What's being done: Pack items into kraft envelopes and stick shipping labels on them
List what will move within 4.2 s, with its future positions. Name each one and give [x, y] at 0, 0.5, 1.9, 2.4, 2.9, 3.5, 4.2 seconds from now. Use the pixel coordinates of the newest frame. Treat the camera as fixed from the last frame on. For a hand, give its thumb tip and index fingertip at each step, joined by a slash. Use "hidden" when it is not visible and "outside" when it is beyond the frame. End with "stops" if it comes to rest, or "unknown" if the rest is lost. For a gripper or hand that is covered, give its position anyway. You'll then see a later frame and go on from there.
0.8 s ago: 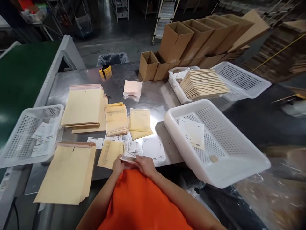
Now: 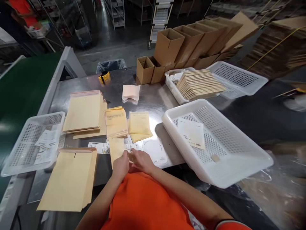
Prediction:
small kraft padded envelope: [118, 151] [114, 150] [119, 164] [122, 153] [130, 159] [123, 155] [141, 142]
left hand: [126, 157]/[127, 155] [131, 162]/[133, 162] [133, 148]/[135, 142] [121, 142]/[124, 147] [125, 151]/[129, 155] [107, 145]/[111, 149] [114, 148]/[114, 147]

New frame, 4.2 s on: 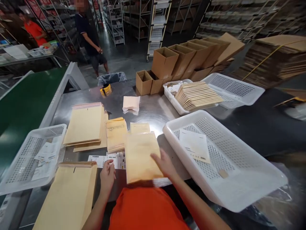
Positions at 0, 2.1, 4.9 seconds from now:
small kraft padded envelope: [142, 157] [141, 134] [141, 134]
white card with circular print: hidden [137, 167] [137, 160]
flat white product packet: [195, 146] [215, 142] hidden
small tan square item: [223, 173] [224, 146] [139, 157]
left hand: [115, 164]/[114, 162] [123, 164]/[122, 160] [139, 163]/[142, 171]
right hand: [151, 151]/[150, 147] [227, 143]/[224, 142] [136, 177]/[142, 165]

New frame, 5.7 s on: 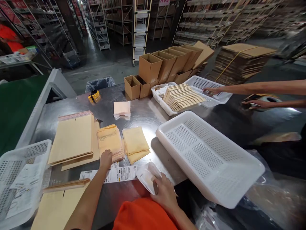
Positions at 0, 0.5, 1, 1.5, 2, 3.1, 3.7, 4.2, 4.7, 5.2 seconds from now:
white card with circular print: [149, 177] [150, 176] [142, 186] [139, 192] hidden hidden hidden hidden hidden hidden
small kraft padded envelope: [110, 141] [98, 156] [120, 178] [119, 181] [122, 173] [125, 195] [143, 193] [140, 204] [144, 204] [138, 184]
left hand: [112, 157]/[112, 157] [99, 162]/[97, 165] [135, 197]/[135, 192] [131, 185]/[133, 186] [136, 182]/[138, 182] [136, 178]/[140, 181] [133, 183]/[136, 179] [145, 182]/[149, 178] [143, 182]/[145, 182] [136, 177]/[135, 182]
right hand: [154, 195]/[154, 184] [155, 195]/[155, 182] [152, 195]/[148, 190] [145, 194]/[143, 194] unknown

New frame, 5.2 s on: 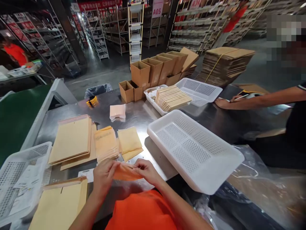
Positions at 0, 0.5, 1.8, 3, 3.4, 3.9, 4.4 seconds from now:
small kraft padded envelope: [125, 172] [120, 175] [132, 169] [119, 180] [130, 139] [129, 136] [129, 136]
strip of shipping labels: [87, 175] [87, 175] [87, 175] [87, 175] [87, 175] [87, 175] [99, 174]
left hand: [119, 163]/[120, 168] [105, 164]/[109, 164] [112, 168]/[114, 164] [90, 162]/[93, 163] [117, 176]/[118, 179] [116, 187]/[115, 174] [116, 201]/[117, 190]
right hand: [132, 169]/[135, 173] [132, 168]/[138, 174] [143, 151]/[144, 152] [130, 178]/[127, 162] [136, 137]/[139, 134] [139, 173]/[138, 168] [125, 181]/[122, 174]

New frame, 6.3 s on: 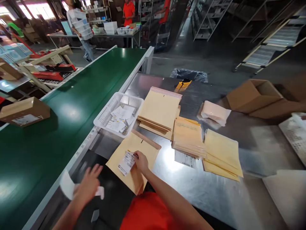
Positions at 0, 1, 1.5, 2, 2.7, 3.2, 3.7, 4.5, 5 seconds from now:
strip of shipping labels: [76, 188] hidden hidden [174, 172] [218, 211] [151, 186] [93, 193] [120, 181] [144, 176]
white shipping label: [127, 163] [132, 159] hidden hidden outside hidden hidden hidden hidden
large kraft envelope: [133, 161] [133, 161] [193, 147] outside outside stops
white shipping label: hidden hidden hidden hidden [190, 197] [144, 179] [131, 161] [130, 162] hidden
large kraft envelope: hidden hidden [134, 157] [134, 157] [134, 157] [134, 157] [134, 157] [134, 157] [200, 149]
right hand: [134, 157]/[133, 157] [125, 180]/[125, 162] [228, 172]/[216, 164] outside [201, 184]/[199, 181] [157, 164]/[156, 166] [136, 156]/[135, 154] [123, 178]/[128, 159] [227, 180]/[214, 169]

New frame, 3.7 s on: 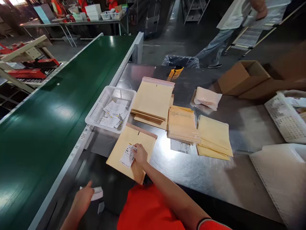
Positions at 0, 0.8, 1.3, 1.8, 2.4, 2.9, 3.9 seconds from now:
strip of shipping labels: [93, 194] [117, 177] [137, 169] [171, 157] [166, 184] [156, 203] [72, 218]
white shipping label: [129, 155] [128, 156] hidden hidden outside outside hidden
large kraft envelope: [132, 152] [132, 152] [196, 137] outside outside stops
white shipping label: hidden hidden hidden [166, 150] [162, 163] [154, 190] [132, 148]
left hand: [86, 196]/[91, 198] [113, 171]/[112, 175] unknown
right hand: [133, 150]/[133, 148] [123, 173]/[126, 154] [223, 164]/[210, 155] outside [167, 184]/[164, 168] [157, 199]/[150, 178] [133, 159]/[131, 155]

